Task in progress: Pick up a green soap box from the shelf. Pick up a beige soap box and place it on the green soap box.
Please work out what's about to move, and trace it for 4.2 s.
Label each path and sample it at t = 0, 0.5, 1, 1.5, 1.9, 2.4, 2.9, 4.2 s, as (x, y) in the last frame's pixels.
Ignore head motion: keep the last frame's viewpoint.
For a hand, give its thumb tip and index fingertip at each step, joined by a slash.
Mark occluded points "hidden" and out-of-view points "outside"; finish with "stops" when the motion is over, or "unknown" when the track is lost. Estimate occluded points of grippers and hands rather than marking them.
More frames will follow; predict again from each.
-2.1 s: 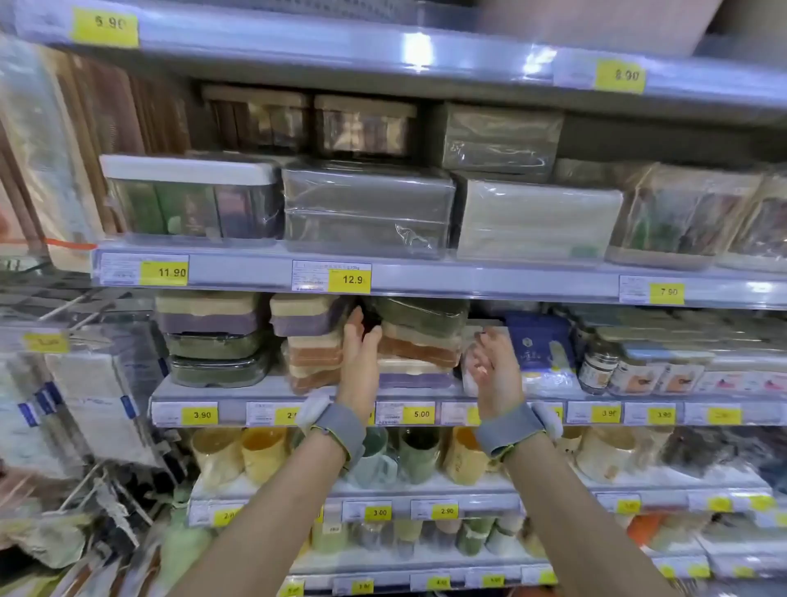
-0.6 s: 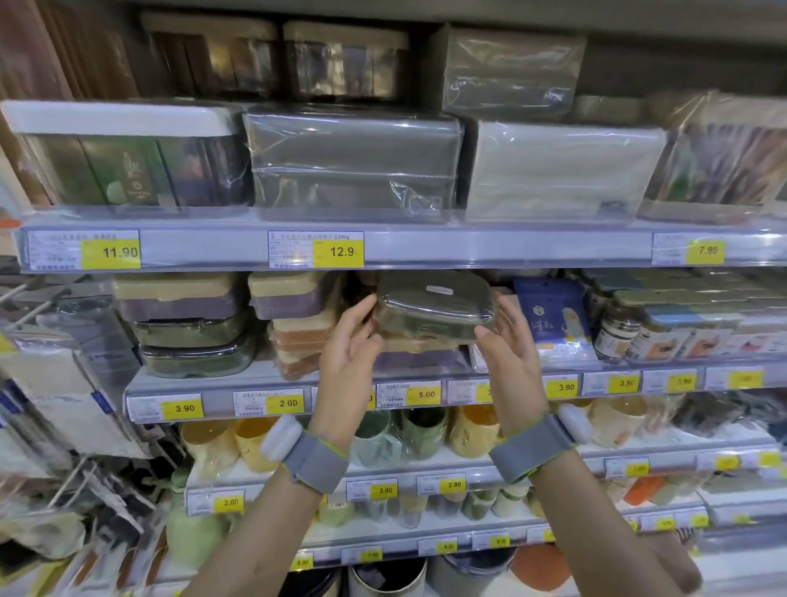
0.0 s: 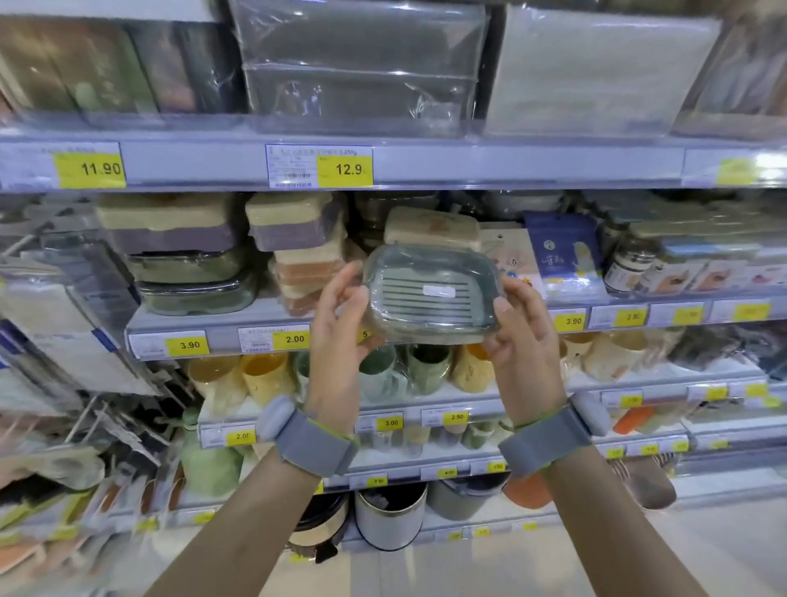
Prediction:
translucent green soap box: (432, 293) (420, 326) (408, 359) (389, 354) (382, 347) (391, 347) (389, 370) (331, 400)
beige and brown soap box: (432, 230) (432, 230) (430, 235) (422, 234) (421, 236) (409, 240) (379, 315) (319, 354)
left hand: (362, 288)/(360, 261) (378, 323)/(377, 291) (369, 344)/(381, 325) (350, 342)/(374, 332) (340, 332)/(368, 328) (338, 333)/(373, 329) (336, 333)/(373, 326) (275, 363)/(313, 355)
right hand: (493, 303)/(498, 284) (497, 293)/(504, 288) (445, 263)/(479, 219) (435, 261)/(469, 209) (433, 260)/(473, 232) (436, 276)/(464, 220) (414, 344)/(425, 271) (386, 309)/(375, 307)

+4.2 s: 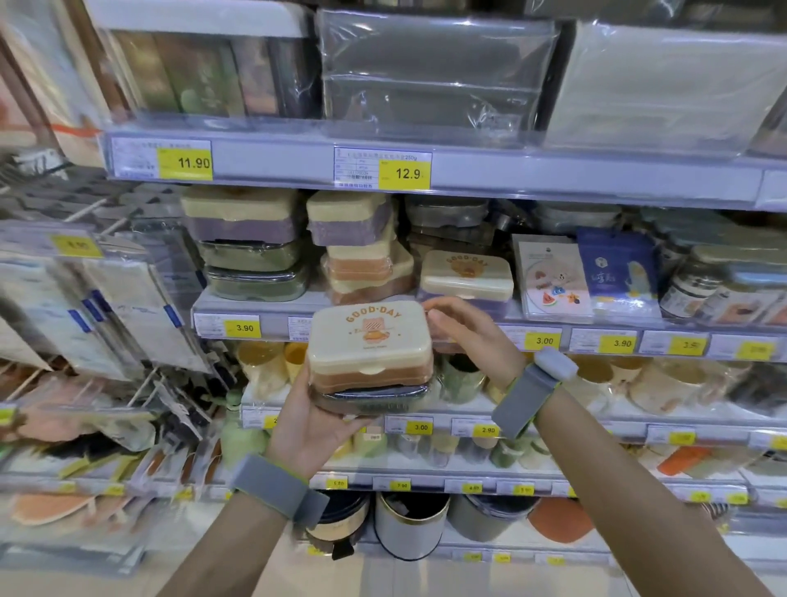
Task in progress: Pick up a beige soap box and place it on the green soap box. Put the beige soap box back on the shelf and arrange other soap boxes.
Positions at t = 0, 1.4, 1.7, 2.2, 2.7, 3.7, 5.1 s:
translucent green soap box: (370, 396) (312, 395) (322, 392) (343, 390) (355, 392) (348, 398) (376, 400)
beige and brown soap box: (370, 346) (304, 343) (315, 341) (339, 338) (351, 339) (346, 345) (378, 347)
beige and purple soap box: (350, 218) (343, 219) (356, 216) (424, 226) (457, 246) (444, 249) (383, 247)
left hand: (322, 355)/(357, 351) (252, 358)/(295, 345) (264, 355)/(304, 344) (287, 347)/(322, 340) (300, 347)/(339, 341) (294, 352)/(333, 347) (327, 347)/(364, 346)
right hand: (431, 314)/(420, 311) (351, 247)/(385, 220) (371, 240)/(401, 195) (424, 261)/(459, 224) (441, 271)/(493, 251) (461, 270)/(483, 254) (505, 290)/(533, 291)

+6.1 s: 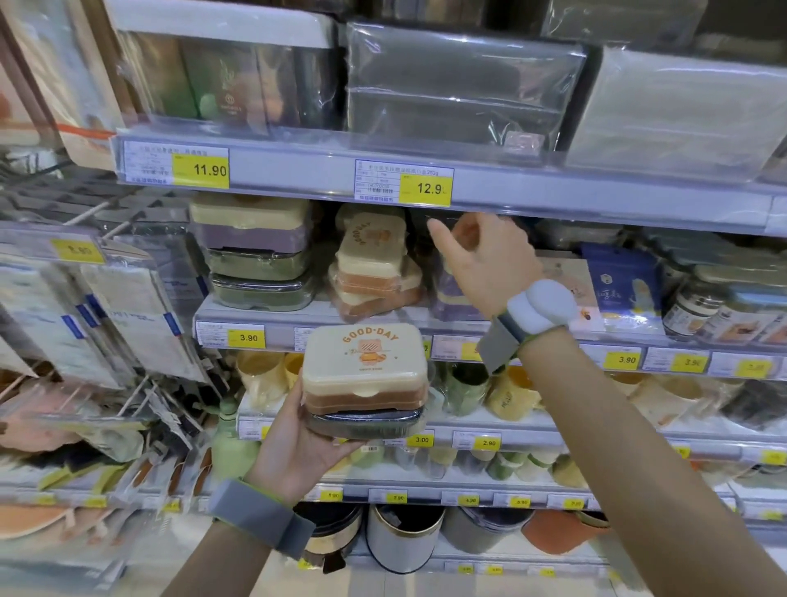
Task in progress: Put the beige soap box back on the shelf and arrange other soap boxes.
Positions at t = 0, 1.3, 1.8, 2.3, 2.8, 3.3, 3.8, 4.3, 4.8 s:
translucent green soap box: (365, 421) hidden (314, 420) (309, 421) (322, 421) (331, 420) (343, 415) (355, 413) (356, 386)
beige and brown soap box: (365, 367) hidden (312, 365) (305, 367) (320, 366) (329, 365) (349, 359) (364, 358) (378, 312)
beige and brown soap box: (370, 252) (382, 260) (378, 238) (371, 246) (369, 257) (366, 258) (376, 265) stops
right hand: (432, 224)/(457, 254) (346, 237)/(362, 249) (383, 248)/(382, 234) (381, 269)/(354, 211) (379, 285)/(351, 238) (376, 277)/(357, 231) (357, 399)/(345, 318) (363, 390)/(349, 327) (377, 347)/(369, 290)

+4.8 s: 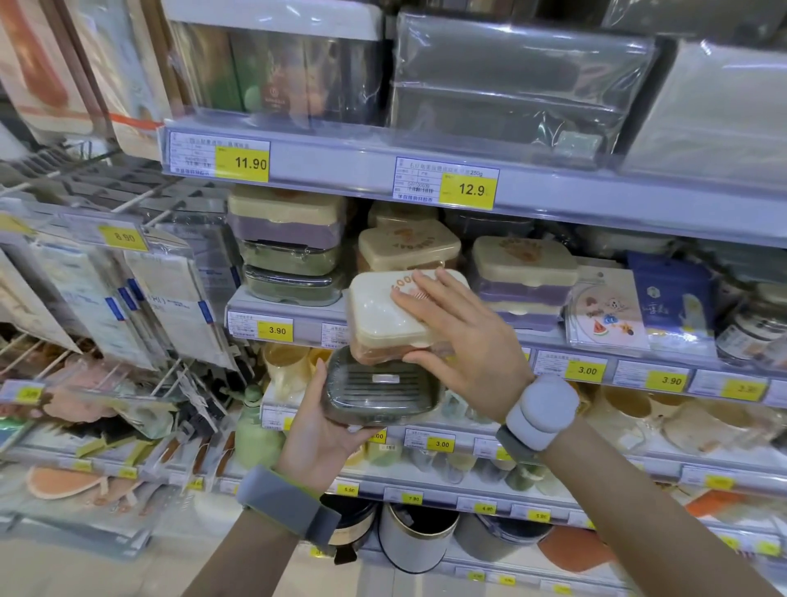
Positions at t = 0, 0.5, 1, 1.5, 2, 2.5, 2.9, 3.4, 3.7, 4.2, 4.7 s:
translucent green soap box: (380, 386) (370, 386) (356, 391) (358, 396) (358, 395) (358, 392) (342, 393) (277, 400) (195, 382) (184, 357) (186, 350)
beige and brown soap box: (407, 314) (416, 257) (410, 233) (409, 231) (407, 231) (415, 231) stops
left hand: (326, 359)/(365, 357) (313, 362)/(360, 363) (298, 368)/(343, 363) (297, 374)/(342, 369) (297, 374)/(342, 369) (298, 376)/(345, 370) (295, 382)/(322, 367) (232, 395)/(260, 378) (141, 376)/(185, 362) (125, 348)/(169, 344) (135, 338)/(176, 330)
right hand: (405, 351)/(400, 291) (419, 295)/(413, 239) (413, 257)/(413, 207) (415, 255)/(418, 205) (422, 263)/(427, 221) (436, 299)/(439, 255) (446, 298)/(439, 279) (385, 328)/(382, 331) (305, 279)/(304, 260) (294, 242)/(337, 206) (286, 236)/(316, 204)

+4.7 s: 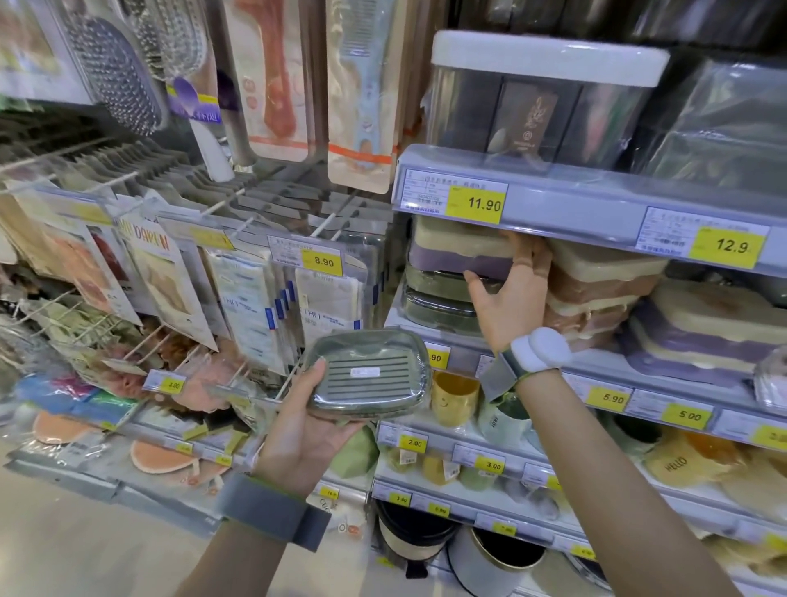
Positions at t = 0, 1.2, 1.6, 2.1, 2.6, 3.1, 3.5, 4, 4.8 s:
translucent green soap box: (366, 374) (377, 372) (381, 371) (428, 386) (528, 418) (610, 451) (634, 458) (631, 459) (624, 460)
beige and purple soap box: (462, 249) (454, 254) (450, 259) (481, 307) (577, 341) (719, 351) (775, 319) (765, 305) (741, 296)
left hand: (329, 361)/(351, 351) (340, 357)/(363, 348) (344, 356)/(366, 347) (396, 368)/(415, 361) (501, 396)/(511, 385) (586, 427)/(580, 418) (608, 435)/(602, 420) (604, 442)/(605, 423) (606, 445)/(590, 427)
right hand: (469, 268)/(499, 237) (457, 273)/(516, 239) (455, 281)/(519, 234) (497, 341)/(549, 281) (601, 381)/(648, 316) (749, 393)/outside outside outside (776, 312)/outside

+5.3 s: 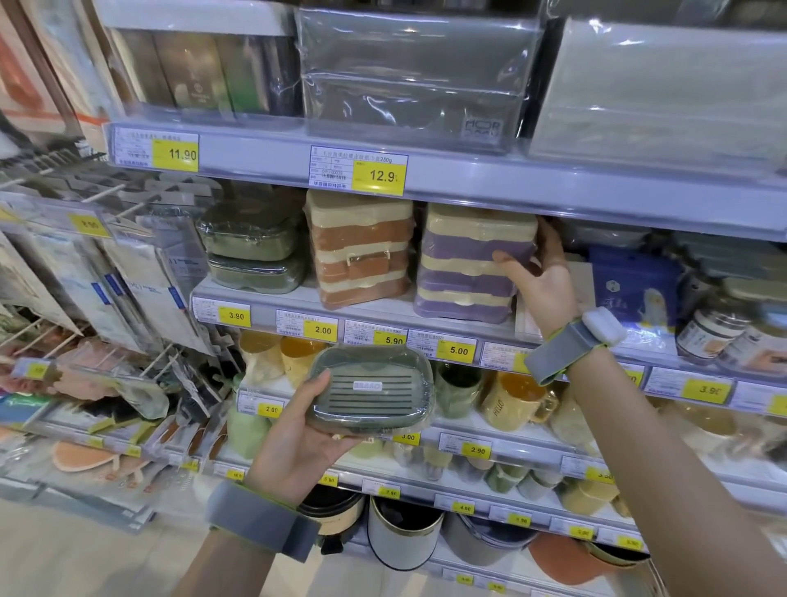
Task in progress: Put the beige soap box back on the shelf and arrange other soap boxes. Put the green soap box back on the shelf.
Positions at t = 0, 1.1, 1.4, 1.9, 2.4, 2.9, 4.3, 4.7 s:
translucent green soap box: (369, 390) (369, 379) (354, 362) (276, 322) (204, 270) (197, 214) (221, 203) (223, 205)
left hand: (336, 374)/(354, 363) (297, 357)/(339, 350) (292, 367)/(307, 345) (204, 339)/(221, 302) (131, 284)/(154, 257) (140, 227)/(150, 202) (149, 197)/(188, 197) (154, 222)/(180, 214)
right hand: (492, 251)/(527, 218) (418, 397)/(428, 354) (404, 382)/(412, 347) (335, 348)/(347, 320) (255, 305)/(293, 263) (223, 248)/(278, 207) (244, 244)/(290, 203) (248, 254)/(276, 212)

